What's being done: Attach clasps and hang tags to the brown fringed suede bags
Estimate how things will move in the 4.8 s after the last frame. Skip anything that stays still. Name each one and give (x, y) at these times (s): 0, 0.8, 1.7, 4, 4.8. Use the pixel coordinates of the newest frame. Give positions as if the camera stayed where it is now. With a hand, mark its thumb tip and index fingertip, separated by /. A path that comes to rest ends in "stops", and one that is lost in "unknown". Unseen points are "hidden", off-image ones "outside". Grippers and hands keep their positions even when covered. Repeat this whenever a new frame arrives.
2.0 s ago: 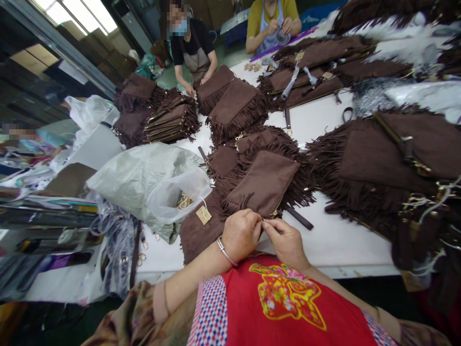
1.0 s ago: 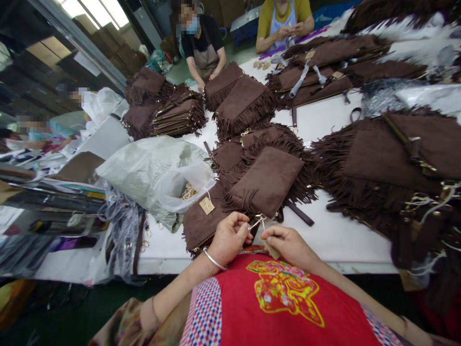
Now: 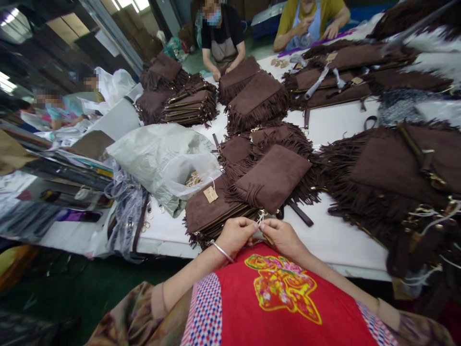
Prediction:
brown fringed suede bag: (274, 178) (272, 178) (274, 180) hidden (404, 163)
kraft hang tag with string: (259, 233) (265, 225) (271, 232) hidden hidden
kraft hang tag with string: (210, 194) (210, 194) (210, 194) (208, 186) (262, 182)
left hand: (260, 223)/(257, 230) (271, 243)/(277, 230) (265, 231)/(262, 226) (211, 188)/(206, 188) (260, 193)/(259, 199)
right hand: (259, 224)/(257, 229) (277, 225)/(266, 213) (280, 232)/(274, 222) (277, 185)/(275, 178) (255, 177)/(252, 181)

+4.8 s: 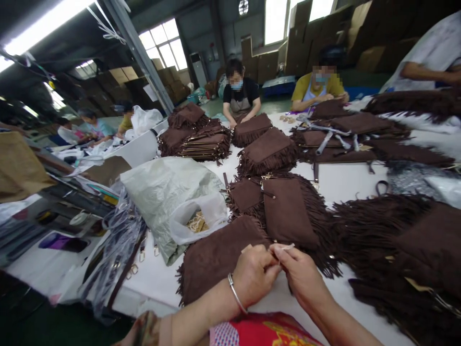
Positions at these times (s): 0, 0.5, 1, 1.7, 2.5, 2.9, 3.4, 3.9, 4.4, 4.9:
brown fringed suede bag: (290, 211) (290, 211) (290, 203) (275, 236) (277, 237) (275, 237) (275, 237) (273, 238) (273, 239) (278, 235)
kraft hang tag with string: (281, 250) (303, 249) (304, 237) (309, 298) (312, 327) (285, 304) hidden hidden hidden hidden
left hand: (280, 268)/(279, 274) (262, 187)/(261, 190) (272, 178)/(269, 179) (263, 305)/(264, 300) (269, 310)/(268, 280) (259, 303)/(262, 306) (257, 309)/(259, 309) (257, 315)/(258, 307) (257, 293)/(255, 284) (263, 265)/(263, 259)
right hand: (275, 247)/(271, 249) (299, 253)/(291, 257) (299, 241)/(291, 245) (310, 294)/(299, 284) (302, 305)/(297, 306) (284, 288)/(279, 290) (271, 287)/(266, 287) (268, 288)/(262, 287) (265, 289)/(260, 287) (258, 272)/(261, 280)

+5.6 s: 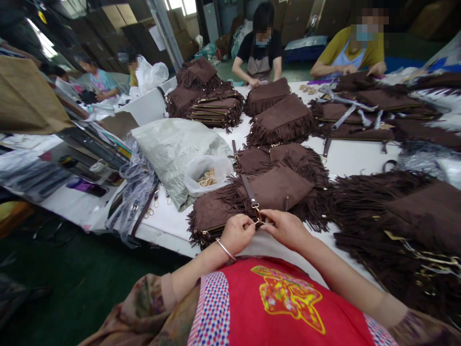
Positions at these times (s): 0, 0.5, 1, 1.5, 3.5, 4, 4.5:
brown fringed suede bag: (279, 189) (277, 193) (276, 194) (278, 193) (439, 216) stops
brown fringed suede bag: hidden hidden hidden hidden (296, 166) (294, 161) (294, 180)
kraft hang tag with string: hidden (269, 255) (261, 247) (263, 241) hidden hidden hidden
left hand: (253, 226)/(254, 231) (255, 233)/(253, 237) (260, 242)/(258, 250) (257, 236)/(255, 240) (281, 153)/(280, 152) (285, 129)/(286, 128) unknown
right hand: (265, 224)/(259, 216) (264, 246)/(262, 231) (261, 240)/(257, 242) (261, 240)/(259, 241) unknown

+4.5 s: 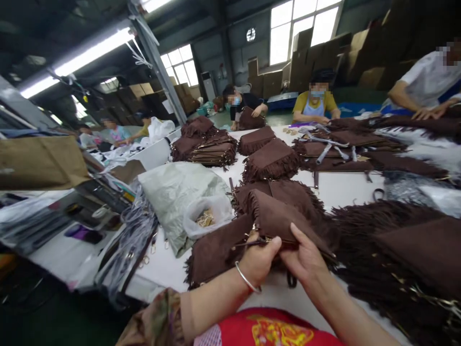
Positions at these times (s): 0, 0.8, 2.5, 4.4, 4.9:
brown fringed suede bag: (285, 220) (276, 222) (273, 220) (277, 219) (277, 220)
right hand: (290, 226)/(281, 218) (279, 234)/(284, 236) (286, 263)/(284, 257) unknown

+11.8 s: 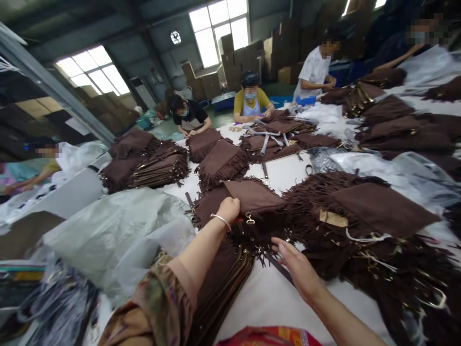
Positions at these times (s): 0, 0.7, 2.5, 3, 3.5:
brown fringed suede bag: (254, 201) (241, 235) stops
kraft hang tag with string: hidden hidden (140, 287) (242, 308) (250, 290)
left hand: (241, 201)/(242, 205) (200, 282)/(196, 286) (141, 281)/(150, 273) (245, 311)/(250, 319) (237, 290)/(232, 283)
right hand: (280, 246)/(273, 241) (241, 329)/(241, 317) outside/(254, 344) (241, 312)/(232, 308) (249, 288)/(250, 291)

